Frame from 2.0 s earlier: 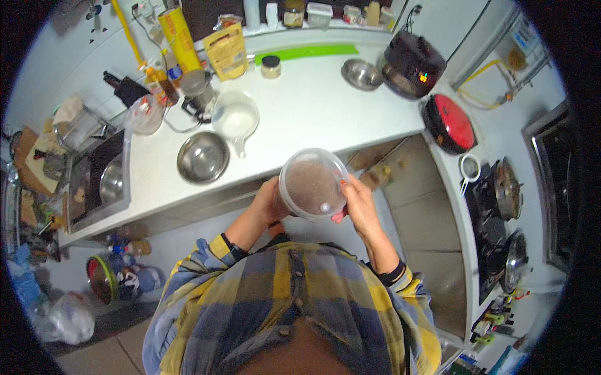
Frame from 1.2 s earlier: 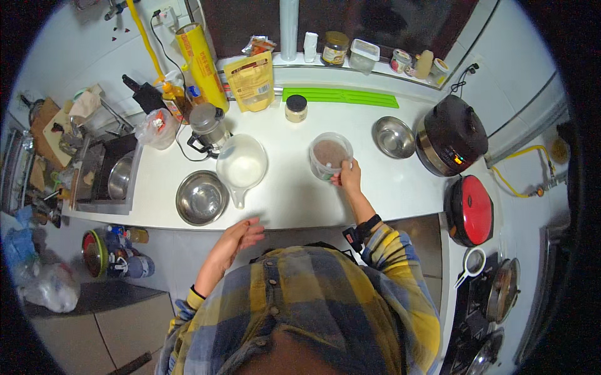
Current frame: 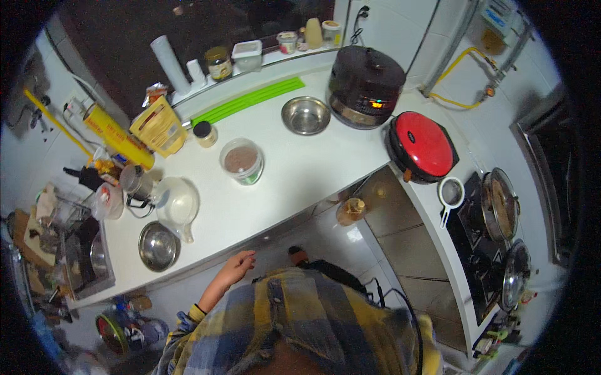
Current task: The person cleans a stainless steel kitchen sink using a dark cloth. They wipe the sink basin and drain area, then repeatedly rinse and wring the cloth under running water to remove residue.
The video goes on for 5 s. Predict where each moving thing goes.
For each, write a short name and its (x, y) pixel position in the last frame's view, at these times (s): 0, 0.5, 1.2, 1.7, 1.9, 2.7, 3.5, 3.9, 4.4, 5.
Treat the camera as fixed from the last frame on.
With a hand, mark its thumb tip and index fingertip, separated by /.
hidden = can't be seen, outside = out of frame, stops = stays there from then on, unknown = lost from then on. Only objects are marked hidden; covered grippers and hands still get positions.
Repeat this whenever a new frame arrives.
left hand: (252, 258)/(255, 252) (290, 264)/(295, 255) outside (491, 340)/(498, 330) (454, 261)/(452, 261) (274, 198)/(282, 193) (239, 285)/(242, 273) (196, 338)/(197, 327) (152, 372)/(152, 365) (104, 332)/(106, 327)
right hand: (385, 293)/(385, 296) (370, 292)/(369, 294) (393, 285)/(392, 286) (400, 284)/(399, 285) (400, 278)/(399, 278) (375, 251)/(375, 251) (360, 238)/(360, 237) (307, 249)/(310, 246) (164, 310)/(165, 303) (100, 261)/(103, 259)

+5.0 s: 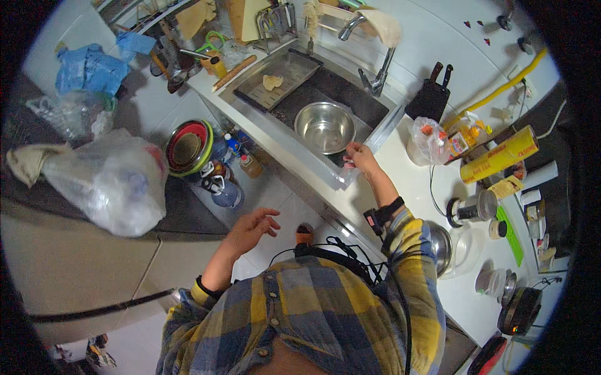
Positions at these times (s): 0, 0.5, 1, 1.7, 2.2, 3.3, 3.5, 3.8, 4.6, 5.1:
large stainless steel bowl: (325, 128) (331, 136) (325, 125) (317, 87) (321, 88) (322, 102) (323, 103) (326, 103) (337, 97) (323, 88)
left hand: (270, 220)/(278, 215) (292, 123)/(299, 126) (273, 97)/(280, 101) (276, 99)/(282, 103) (289, 109)/(292, 112) (312, 89)/(318, 91) (313, 91)/(318, 93) (319, 92)/(324, 95) (330, 93)/(334, 89) (318, 95)/(318, 87)
right hand: (346, 147)/(345, 146) (342, 153)/(349, 153) (337, 144)/(334, 148) (350, 106)/(364, 90) (356, 99)/(363, 89) (368, 79)/(373, 68) (361, 77)/(363, 78) (360, 87)/(363, 81) (369, 113)/(372, 111) (356, 86)/(357, 87)

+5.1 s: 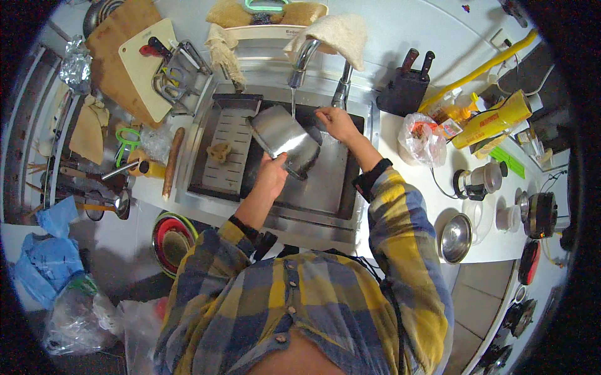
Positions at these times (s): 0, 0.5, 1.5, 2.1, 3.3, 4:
large stainless steel bowl: (285, 140) (281, 151) (328, 135) (334, 125) (276, 126) (174, 203)
beige plastic strainer basket: (176, 247) (176, 247) (176, 247) (176, 247) (168, 252) (165, 275)
left hand: (287, 155)/(278, 140) (283, 171)/(280, 155) (330, 190)/(336, 176) (196, 247)/(200, 242) (187, 250)/(186, 249) (189, 270)/(184, 267)
right hand: (320, 114)/(319, 113) (322, 118)/(318, 113) (353, 168)/(352, 158) (366, 155)/(364, 151) (305, 140)/(317, 123) (191, 201)/(185, 181)

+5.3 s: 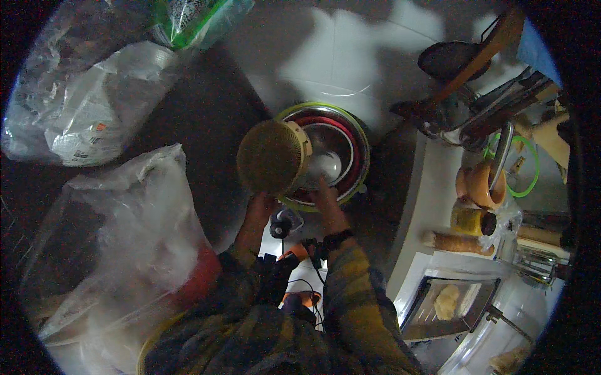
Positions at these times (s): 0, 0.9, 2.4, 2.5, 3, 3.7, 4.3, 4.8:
large stainless steel bowl: (322, 157) (331, 141) hidden hidden hidden hidden hidden hidden
beige plastic strainer basket: (273, 157) (320, 165) stops
dark cleaning cloth: (425, 344) (425, 344) (428, 330) (430, 325) hidden hidden (390, 345) (402, 355)
left hand: (266, 189)/(269, 188) (304, 170)/(311, 172) (404, 312)/(415, 288) (404, 316)/(415, 292) (405, 323)/(416, 300) stops
right hand: (320, 179)/(316, 180) (376, 345)/(370, 334) (413, 327)/(427, 328) (418, 319)/(430, 321) (390, 300)/(396, 291) (397, 299)/(405, 290) (382, 341)/(390, 334) (394, 347)/(394, 354)

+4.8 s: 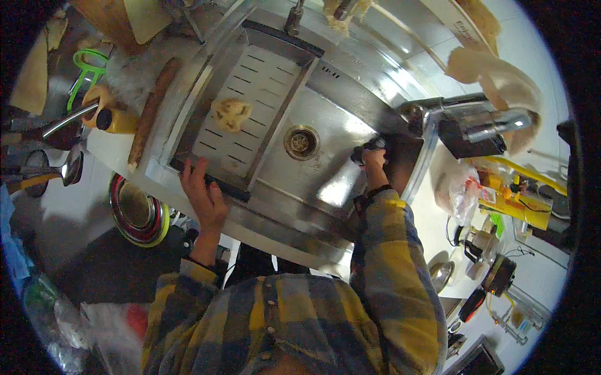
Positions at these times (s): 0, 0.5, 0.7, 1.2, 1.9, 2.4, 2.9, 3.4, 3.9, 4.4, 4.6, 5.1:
dark cleaning cloth: (367, 150) (306, 140) (334, 160) (309, 158) (307, 189) (324, 135) (323, 137) (331, 142) (323, 144) (322, 145) (322, 143) (318, 152)
left hand: (216, 183)/(206, 162) (216, 180)/(208, 162) (218, 179)/(210, 161) (221, 182)/(214, 164) (225, 182)/(222, 166) (224, 180)/(221, 165) (313, 183)/(320, 161) (316, 170)/(327, 150) (317, 172)/(321, 157) (317, 176)/(322, 160) (315, 179)/(319, 164) (308, 185)/(312, 170)
right hand: (365, 151)/(380, 151) (318, 146)/(318, 131) (336, 169)/(339, 159) (301, 157)/(302, 150) (311, 198)/(310, 191) (336, 144)/(340, 140) (326, 120)/(338, 115) (335, 124)/(341, 125) (330, 125)/(335, 127) (328, 134)/(333, 138) (322, 145)/(328, 145) (322, 146)/(325, 143)

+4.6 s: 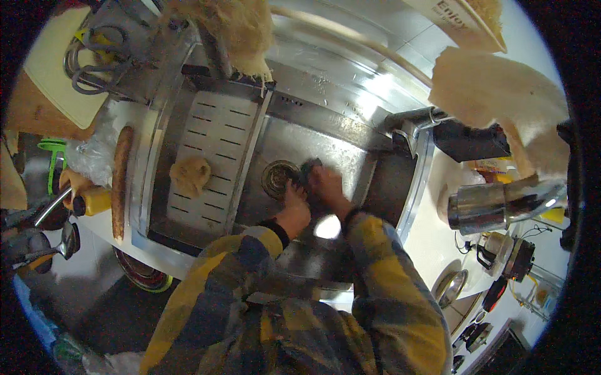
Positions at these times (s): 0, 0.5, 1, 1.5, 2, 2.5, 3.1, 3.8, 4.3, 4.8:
dark cleaning cloth: (305, 174) (302, 183) (300, 187) (298, 182) (318, 166) (308, 173) (305, 174) (320, 178) (310, 185) (303, 189)
left hand: (306, 210)/(308, 193) (300, 217)/(303, 199) (299, 210)/(304, 194) (297, 211)/(302, 198) (315, 202)/(316, 182) (298, 217)/(306, 198) (301, 214)/(307, 196) (299, 207)/(311, 189) (299, 210)/(308, 197) (302, 214)/(303, 200)
right hand: (306, 175)/(313, 173) (307, 175)/(310, 171) (302, 183)/(308, 180) (304, 180)/(309, 177) (336, 143)/(341, 147) (310, 152)/(315, 152) (314, 149)/(319, 150) (326, 191)/(329, 184) (315, 165)/(318, 164) (303, 178)/(308, 174)

